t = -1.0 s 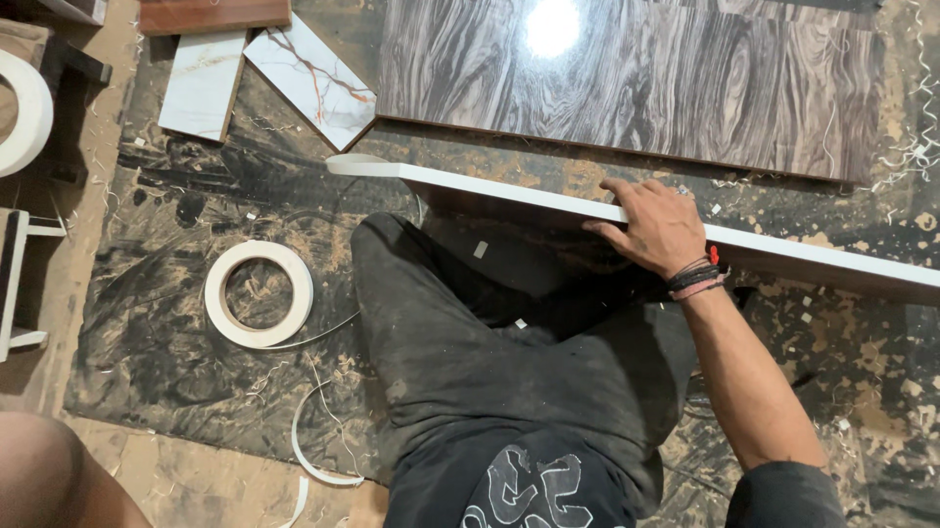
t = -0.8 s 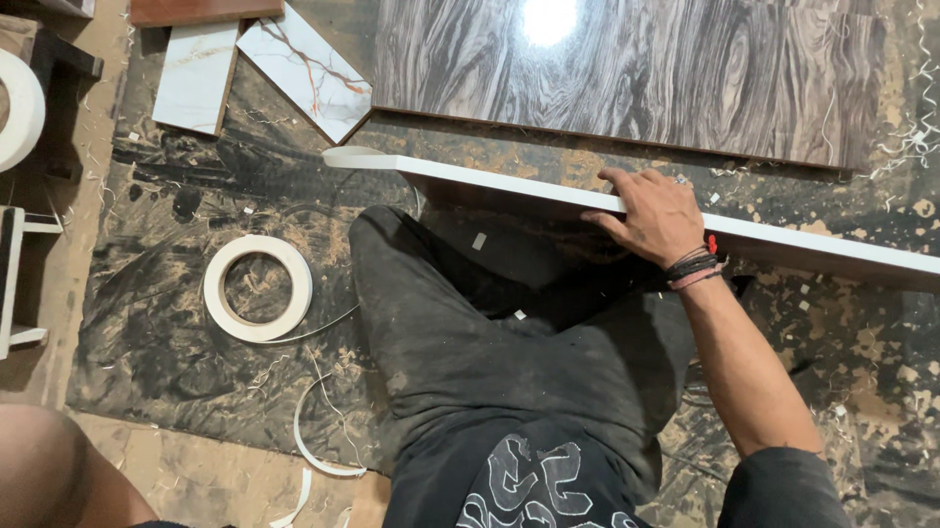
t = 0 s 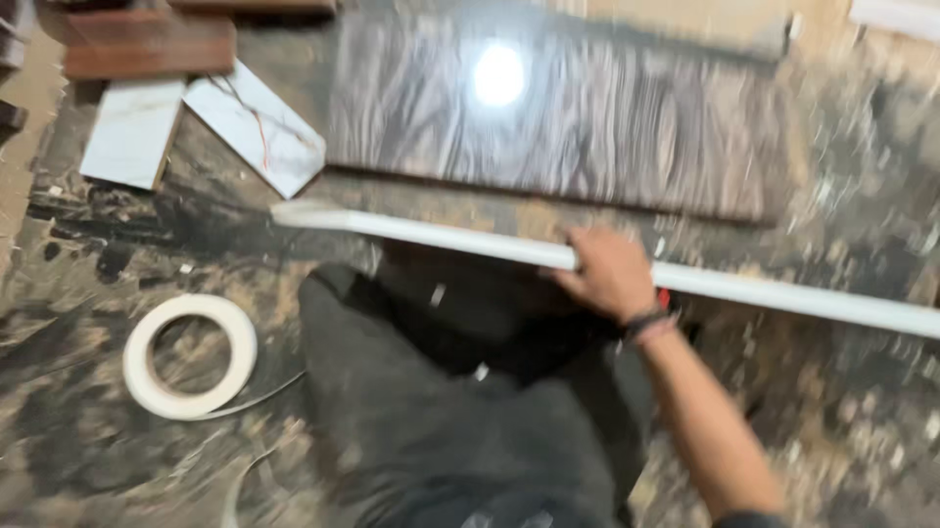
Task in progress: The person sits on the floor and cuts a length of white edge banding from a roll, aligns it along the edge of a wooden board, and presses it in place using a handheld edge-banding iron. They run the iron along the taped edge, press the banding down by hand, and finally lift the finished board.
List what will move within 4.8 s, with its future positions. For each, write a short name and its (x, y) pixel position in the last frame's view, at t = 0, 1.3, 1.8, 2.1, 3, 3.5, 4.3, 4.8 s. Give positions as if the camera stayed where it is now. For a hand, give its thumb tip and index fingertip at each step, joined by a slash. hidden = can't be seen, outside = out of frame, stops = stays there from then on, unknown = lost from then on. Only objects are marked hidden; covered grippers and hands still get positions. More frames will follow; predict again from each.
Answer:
long wooden board with white edge banding: (668, 293) (656, 302) (671, 303) (671, 301) (679, 305) (682, 307) (665, 302) (658, 305)
left hand: (201, 25)/outside (217, 221)/(241, 198) unknown
right hand: (543, 270)/(557, 225) (546, 282)/(561, 237) (670, 255)/(669, 249) (672, 257)/(668, 250) (555, 247)/(562, 226) (672, 248)/(668, 252) (711, 243)/(699, 252) (573, 244)/(573, 239)

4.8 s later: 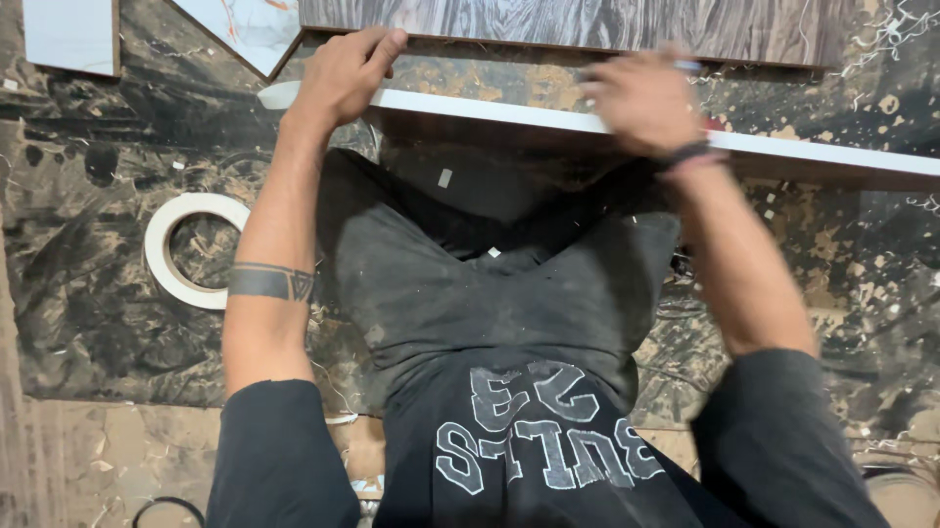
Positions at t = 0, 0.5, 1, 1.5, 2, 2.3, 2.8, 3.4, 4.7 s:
long wooden board with white edge banding: (698, 154) (691, 150) (690, 152) (694, 155) (713, 154) (705, 153) (705, 151) (724, 157) (710, 153)
left hand: (399, 35)/(395, 50) (605, 100)/(592, 38) (432, 93)/(420, 40) (427, 88)/(413, 49) (423, 72)/(413, 55) (491, 76)/(473, 45) (415, 66)/(398, 43) (417, 72)/(389, 59) (439, 69)/(421, 66)
right hand: (599, 87)/(598, 81) (797, 70)/(768, 99) (755, 84)/(738, 105) (521, 95)/(529, 77) (676, 105)/(670, 98) (595, 93)/(600, 72) (748, 90)/(734, 92) (686, 94)/(672, 98) (532, 72)/(542, 80)

